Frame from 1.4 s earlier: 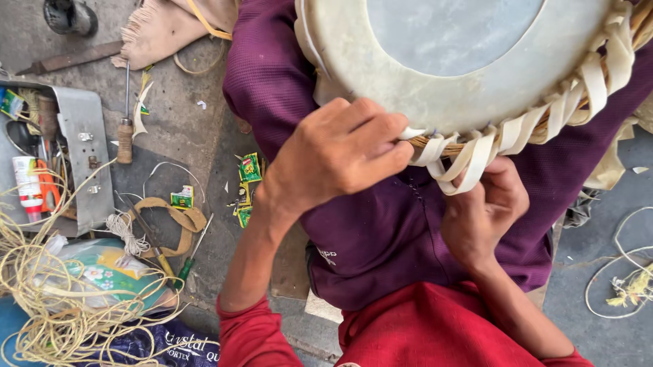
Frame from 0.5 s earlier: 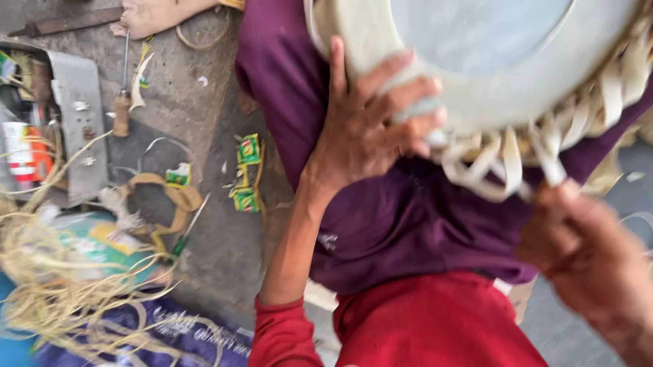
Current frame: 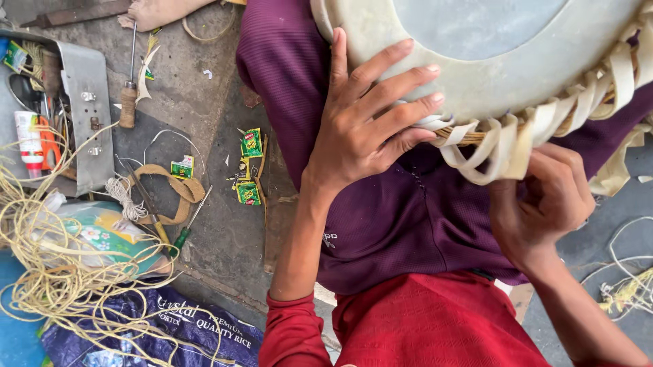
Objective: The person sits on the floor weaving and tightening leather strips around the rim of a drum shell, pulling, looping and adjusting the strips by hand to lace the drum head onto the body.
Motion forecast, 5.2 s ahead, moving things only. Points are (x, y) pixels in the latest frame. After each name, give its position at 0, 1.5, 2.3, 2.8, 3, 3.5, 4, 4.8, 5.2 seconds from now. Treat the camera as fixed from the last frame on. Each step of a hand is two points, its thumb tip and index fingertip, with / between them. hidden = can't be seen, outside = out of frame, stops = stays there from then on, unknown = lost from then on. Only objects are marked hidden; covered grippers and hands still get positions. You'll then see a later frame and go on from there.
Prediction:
drum with pale hide head: (480, 39) (499, 25) (486, 41) (481, 39) (484, 29) (477, 35) (485, 33) (488, 24) (484, 23)
cream leather lacing strips: (502, 153) (525, 161) (503, 166) (493, 169) (498, 165) (486, 166) (511, 163) (511, 151) (513, 162)
left hand: (436, 136)/(438, 101) (455, 141)/(451, 128) (446, 174)/(444, 161) (416, 155)/(423, 161) (421, 134)/(429, 145) (431, 131)/(450, 114) (430, 140)/(452, 135) (454, 151)/(436, 124) (461, 158)/(432, 140)
right hand: (498, 160)/(521, 149) (566, 169)/(548, 179) (541, 164)/(556, 135) (509, 172)/(530, 160) (501, 172)/(506, 163) (555, 160)/(521, 189) (549, 207)/(556, 178) (580, 158)/(566, 172) (636, 164)/(594, 174)

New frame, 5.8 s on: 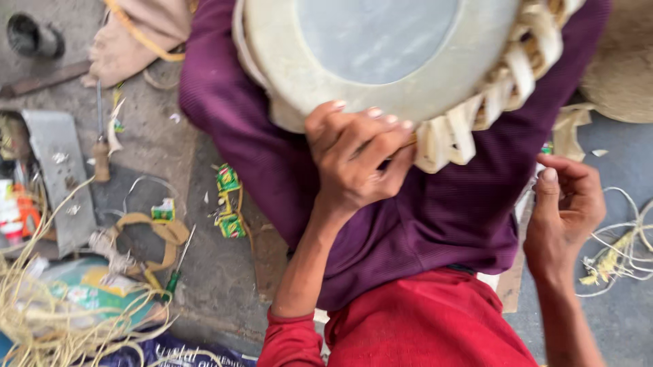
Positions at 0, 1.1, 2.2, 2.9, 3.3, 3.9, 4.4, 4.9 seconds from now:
drum with pale hide head: (380, 45) (364, 70) stops
cream leather lacing strips: (451, 135) (415, 151) stops
small grey rag: (542, 195) (542, 195) hidden (553, 195) (528, 189) (485, 180) (427, 220) (433, 203)
crumpled cream hide scrap: (569, 131) (569, 131) (569, 131) (580, 155) (576, 163) stops
left hand: (413, 138)/(409, 129) (325, 219)/(316, 206) (358, 235)/(355, 235) (393, 230)/(391, 228) (435, 238)/(436, 236) (475, 240)/(474, 218) (416, 250)/(411, 234) (389, 252)/(379, 235)
right hand: (547, 171)/(545, 167) (568, 246)/(586, 224) (544, 227)/(568, 226) (584, 213)/(586, 210) unknown

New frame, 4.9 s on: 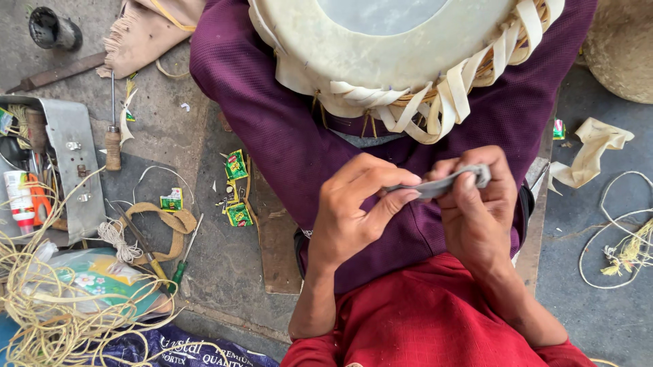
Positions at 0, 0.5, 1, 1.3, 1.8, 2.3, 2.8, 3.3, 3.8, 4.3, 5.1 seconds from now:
drum with pale hide head: (388, 31) (387, 24) outside outside outside outside outside outside outside outside outside
cream leather lacing strips: (441, 110) (426, 96) (432, 94) (431, 85) (452, 76) (443, 81) (443, 69) (442, 82) (435, 84) (440, 84) (455, 80)
small grey rag: (449, 182) (415, 134) (407, 119) (409, 112) (449, 104) (489, 142) (481, 120) (473, 100) (469, 110) (495, 102) (471, 133)
left hand: (416, 193)/(406, 175) (378, 123)/(374, 128) (397, 152)/(378, 114) (314, 12)/outside (306, 11)/(346, 1) (364, 60)/(351, 39) (457, 78)/(420, 72) (391, 97)/(395, 80) (383, 80)/(371, 69) (393, 79)/(375, 44) (392, 69)/(384, 52)
right hand: (470, 175)/(468, 169) (405, 131)/(415, 124) (392, 132)/(394, 108) (390, 111)/(392, 103) (448, 95)/(424, 110) (502, 111)/(498, 95) (453, 110)/(460, 95) (464, 80)/(479, 70) (458, 79)/(468, 84) (480, 70)/(462, 89) (459, 124)/(465, 95)

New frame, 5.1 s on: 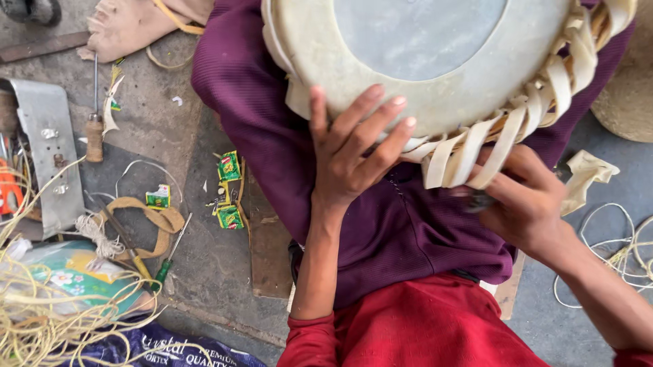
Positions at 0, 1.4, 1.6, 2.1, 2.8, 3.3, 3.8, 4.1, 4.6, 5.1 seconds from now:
drum with pale hide head: (420, 46) (377, 35) (391, 32) (414, 73) (384, 61) (369, 32) (419, 43) (425, 61) (413, 52) (405, 70)
cream leather lacing strips: (471, 155) (405, 167) (421, 163) (392, 189) (388, 177) (389, 159) (429, 165) (434, 178) (424, 175) (407, 187)
small grey rag: (480, 201) (440, 234) (464, 223) (349, 262) (370, 197) (366, 193) (434, 199) (431, 215) (508, 210) (455, 199)
left hand: (412, 138)/(409, 125) (342, 160)/(326, 96) (346, 165)/(314, 112) (325, 218)/(318, 200) (373, 264)/(334, 209) (234, 113)/(290, 82) (285, 108)/(327, 115) (284, 119)/(325, 112) (378, 196)/(375, 182) (368, 196)/(351, 179)
right hand: (469, 190)/(478, 167) (423, 200)/(414, 193) (457, 196)/(439, 188) (338, 266)/(328, 256) (356, 188)/(363, 174) (363, 191)/(346, 199) (421, 195)/(407, 221) (417, 206)/(390, 209) (510, 201)/(492, 192) (450, 194)/(458, 184)

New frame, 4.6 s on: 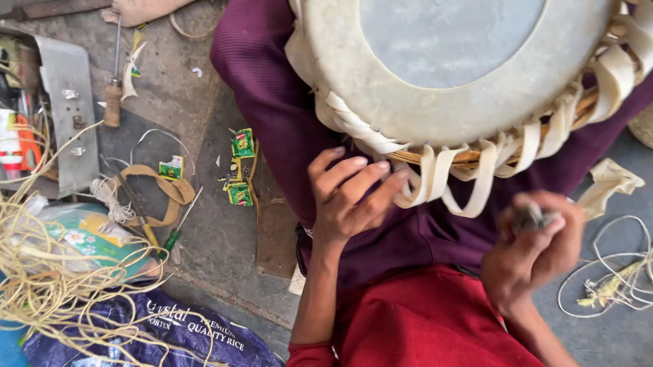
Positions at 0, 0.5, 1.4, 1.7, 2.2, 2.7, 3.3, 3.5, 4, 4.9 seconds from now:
drum with pale hide head: (457, 49) (442, 64) (449, 80) (447, 68) (443, 63) (458, 76) (458, 65) (454, 69) (451, 68) (462, 49)
cream leather lacing strips: (449, 175) (431, 186) (438, 195) (425, 185) (428, 187) (465, 191) (445, 180) (438, 181) (453, 173) (471, 171)
small grey rag: (531, 218) (478, 202) (481, 214) (443, 210) (465, 207) (468, 214) (472, 222) (459, 215) (515, 201) hidden
left hand: (400, 192)/(399, 178) (392, 192)/(377, 174) (403, 174)/(387, 158) (401, 169)/(377, 128) (390, 177)/(381, 172) (413, 182)/(407, 149) (384, 135)/(394, 128) (384, 140)/(395, 134) (409, 163)/(391, 144) (419, 157)/(400, 134)
right hand: (534, 209)/(516, 199) (473, 197)/(482, 188) (464, 201)/(474, 198) (431, 192)/(457, 184) (454, 189)/(444, 195) (533, 212)/(530, 238) (453, 196)/(467, 189) (448, 193)/(457, 187) (493, 195)/(479, 200) (481, 208)/(484, 199)

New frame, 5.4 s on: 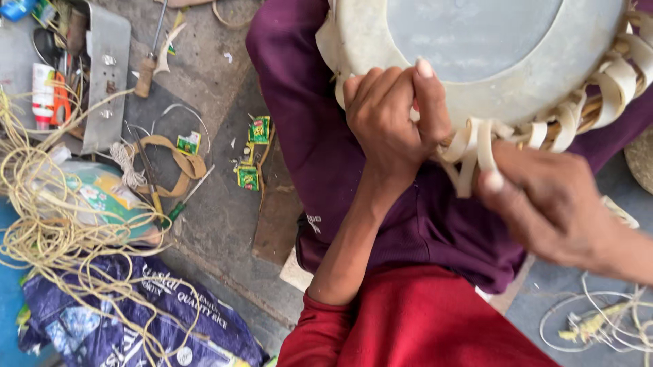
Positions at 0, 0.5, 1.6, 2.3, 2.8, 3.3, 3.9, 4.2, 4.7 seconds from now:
drum with pale hide head: (475, 46) (491, 14) (456, 16) outside (460, 4) (441, 53) (443, 41) (444, 43) (450, 43)
cream leather lacing strips: (477, 151) (509, 139) (447, 152) (470, 121) (469, 131) (439, 148) (445, 145) (452, 157) (452, 165)
small grey rag: hidden (562, 186) hidden hidden (426, 169) (513, 201) (515, 208) (508, 208) (498, 209)
left hand: (419, 70)/(417, 107) (437, 144)/(431, 134) (410, 183)/(395, 173) (334, 75)/(370, 47) (345, 143)/(343, 114) (384, 167)/(372, 159) (410, 162)/(421, 144) (416, 174)/(411, 160) (365, 123)/(352, 104)
right hand: (494, 182)/(490, 187) (600, 162)/(550, 179) (384, 179)/(388, 169) (472, 135)/(466, 175) (437, 165)/(426, 154) (534, 200)/(515, 198) (506, 186)/(518, 186) (512, 167)/(508, 164) (470, 173)/(497, 163)

